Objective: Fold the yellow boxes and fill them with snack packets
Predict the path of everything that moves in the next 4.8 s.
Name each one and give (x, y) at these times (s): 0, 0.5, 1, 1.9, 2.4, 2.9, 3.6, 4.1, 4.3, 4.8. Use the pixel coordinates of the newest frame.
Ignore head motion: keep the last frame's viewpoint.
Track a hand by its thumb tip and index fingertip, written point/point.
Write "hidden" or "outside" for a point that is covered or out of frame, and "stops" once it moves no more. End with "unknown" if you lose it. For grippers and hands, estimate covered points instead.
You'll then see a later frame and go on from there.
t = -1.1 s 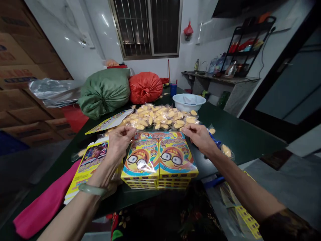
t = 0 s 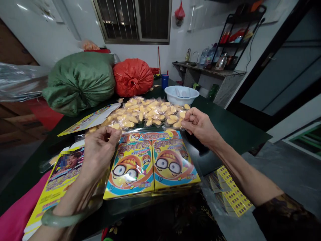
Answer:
bundle of yellow boxes in clear plastic wrap: (152, 165) (153, 167) (154, 174) (153, 166) (153, 165) (154, 164) (157, 167) (156, 166) (154, 166) (153, 166)
left hand: (123, 131)/(118, 136) (118, 128)/(112, 134) (107, 136)/(101, 142) (124, 132)/(121, 136) (125, 133)/(121, 136) unknown
right hand: (180, 123)/(187, 120) (179, 130)/(176, 128) (181, 130)/(185, 134) (177, 130)/(180, 127) (176, 130)/(179, 126) (179, 130)/(179, 127) (174, 135)/(179, 135) (175, 135)/(180, 136) (174, 135)/(180, 135) (166, 127)/(161, 121)

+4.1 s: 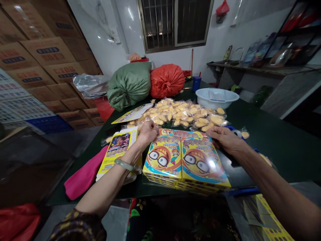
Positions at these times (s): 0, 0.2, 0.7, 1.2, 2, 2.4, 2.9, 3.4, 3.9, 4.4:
bundle of yellow boxes in clear plastic wrap: (183, 159) (181, 158) (181, 157) (184, 162) (184, 173) (185, 171) (189, 174) (196, 161) (202, 170) (202, 170)
left hand: (159, 128)/(157, 130) (160, 129)/(156, 130) (176, 135)/(173, 124) (173, 178)/(182, 163) (152, 171)/(146, 159) (155, 152)/(154, 155) (157, 153)/(166, 158) (177, 178)/(167, 149) (181, 143)/(175, 145) (170, 118)/(162, 124)
right hand: (205, 134)/(210, 137) (204, 134)/(210, 136) (196, 125)/(192, 119) (197, 138)/(204, 146) (194, 148)/(187, 148) (183, 139)/(178, 148) (192, 135)/(184, 147) (225, 177)/(223, 140) (217, 179)/(201, 146) (217, 124)/(218, 130)

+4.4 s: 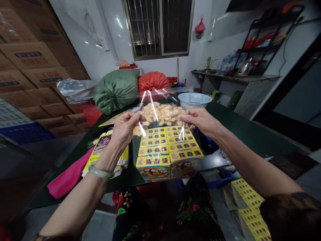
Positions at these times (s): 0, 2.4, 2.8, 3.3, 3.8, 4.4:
bundle of yellow boxes in clear plastic wrap: (168, 152) (168, 143) (164, 153) (163, 154) (158, 157) (160, 157)
left hand: (143, 114)/(138, 120) (147, 119)/(143, 122) (141, 141)/(142, 145) (140, 142)/(142, 147) (138, 140)/(141, 147) (137, 141)/(140, 147)
right hand: (179, 118)/(182, 123) (182, 115)/(186, 117) (183, 146)/(187, 153) (167, 123)/(169, 120) (139, 139)/(142, 142) (139, 139)/(141, 142)

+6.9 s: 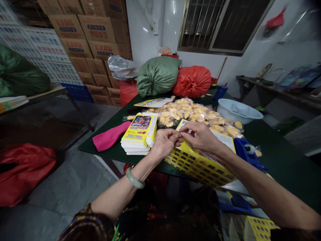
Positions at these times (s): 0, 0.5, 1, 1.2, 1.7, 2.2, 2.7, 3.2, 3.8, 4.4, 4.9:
bundle of yellow boxes in clear plastic wrap: (202, 155) (203, 156) (201, 154) (202, 154) (202, 153) (204, 151) (202, 148) (202, 147) (207, 149) stops
left hand: (185, 134)/(183, 138) (182, 137)/(183, 144) (184, 136)/(183, 140) (184, 138)/(183, 142) (184, 139)/(183, 144) (185, 135)/(183, 137) (177, 131)/(179, 132) (178, 130)/(181, 129) (175, 129)/(180, 129) (178, 128)/(181, 128) (186, 145)/(182, 125)
right hand: (182, 134)/(180, 136) (183, 134)/(184, 139) (183, 134)/(181, 137) (183, 135)/(181, 139) (184, 137)/(185, 139) (251, 110)/(248, 110) unknown

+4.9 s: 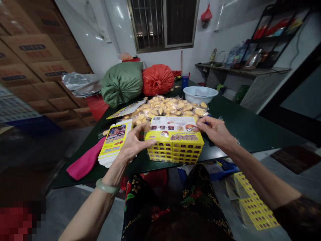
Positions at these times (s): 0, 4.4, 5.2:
left hand: (155, 140)/(150, 124) (154, 123)/(156, 123) (154, 127)/(155, 128)

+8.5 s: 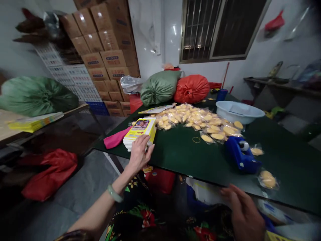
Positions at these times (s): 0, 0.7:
left hand: (154, 144)/(152, 137) (148, 147)/(146, 137)
right hand: (233, 196)/(231, 188) (136, 122)/(140, 119)

